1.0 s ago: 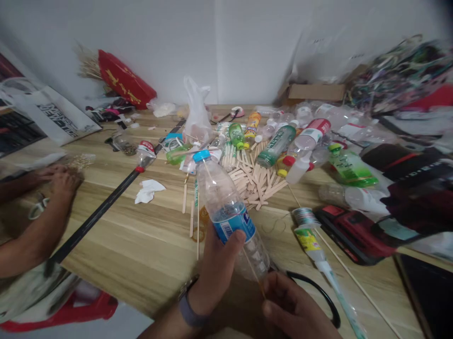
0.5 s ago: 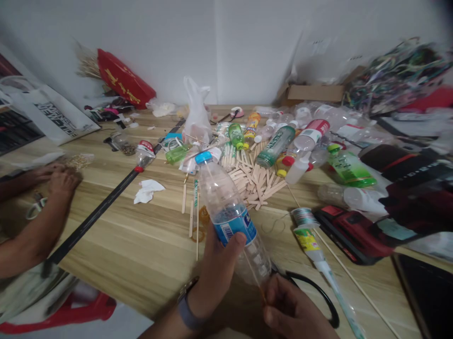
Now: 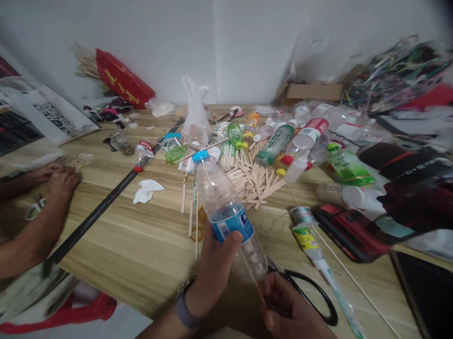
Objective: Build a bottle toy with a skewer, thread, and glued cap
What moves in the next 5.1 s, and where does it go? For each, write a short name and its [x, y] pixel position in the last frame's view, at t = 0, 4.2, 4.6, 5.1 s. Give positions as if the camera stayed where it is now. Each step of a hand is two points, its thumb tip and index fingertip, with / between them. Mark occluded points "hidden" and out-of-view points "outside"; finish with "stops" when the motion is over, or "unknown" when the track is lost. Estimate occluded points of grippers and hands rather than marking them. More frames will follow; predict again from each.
blue-label bottle toy with skewer and thread: [229, 220] [235, 224] stops
left hand: [232, 230]/[228, 217] [241, 231]/[235, 221] stops

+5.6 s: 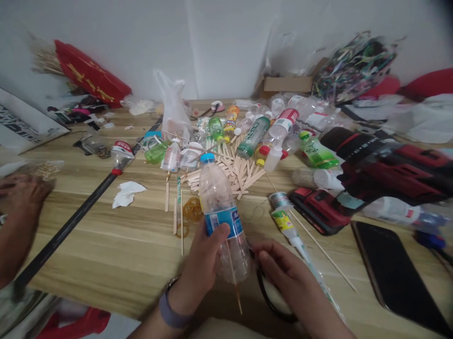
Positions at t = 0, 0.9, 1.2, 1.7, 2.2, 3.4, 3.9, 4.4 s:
blue-label bottle toy with skewer and thread: [223, 220] [231, 232] [232, 234] [233, 235] [233, 233] [218, 221] [191, 213] [204, 221]
left hand: [227, 220]/[225, 219] [226, 229]/[236, 232] [230, 231]/[241, 237] [239, 238]/[235, 231] [239, 236]/[234, 228] [226, 229]/[219, 218] [201, 212]/[195, 208] [214, 221]/[208, 213]
right hand: [254, 249]/[251, 257] [244, 239]/[243, 247] [256, 234]/[251, 239] [258, 247]/[262, 263] [259, 248]/[252, 255] [292, 234]/[290, 243] unknown

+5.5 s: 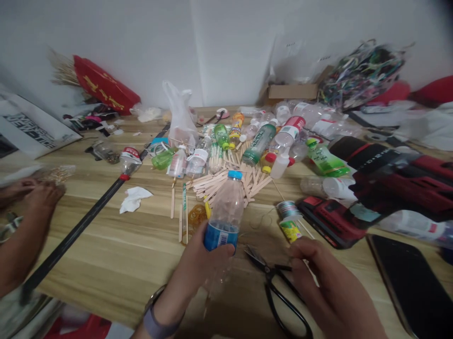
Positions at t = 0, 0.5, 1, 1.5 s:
blue-label bottle toy with skewer and thread: [222, 234] [198, 224] [212, 229] [228, 235]
left hand: [231, 244]/[224, 226] [209, 223]/[201, 216] [221, 229]/[214, 220] [236, 245]/[229, 231]

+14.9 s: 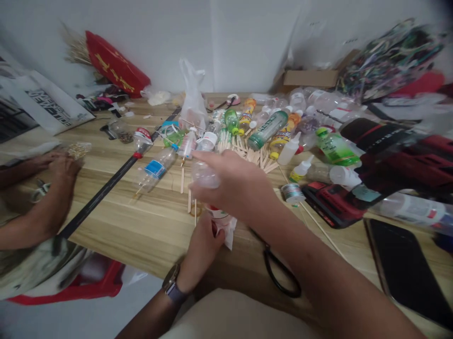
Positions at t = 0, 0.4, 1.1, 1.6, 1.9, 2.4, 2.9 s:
clear bottle with red label: [211, 188] [266, 207] [244, 205] [287, 154] stops
red bottle cap: hidden [306, 219] [277, 243] [306, 253] [309, 250] [307, 251] hidden
crumpled white tissue: [227, 231] [207, 235] [158, 209] stops
left hand: [221, 230]/[220, 222] [201, 226]/[197, 209] [258, 214]/[240, 180] [294, 169]/[281, 146] [293, 169]/[279, 147] [291, 167]/[273, 144] [288, 275]/[290, 258]
right hand: [204, 182]/[197, 154] [290, 183]/[287, 175] [276, 200]/[255, 214] [301, 219]/[284, 223] [306, 216]/[288, 219] [307, 217]/[288, 220] [297, 217]/[268, 223]

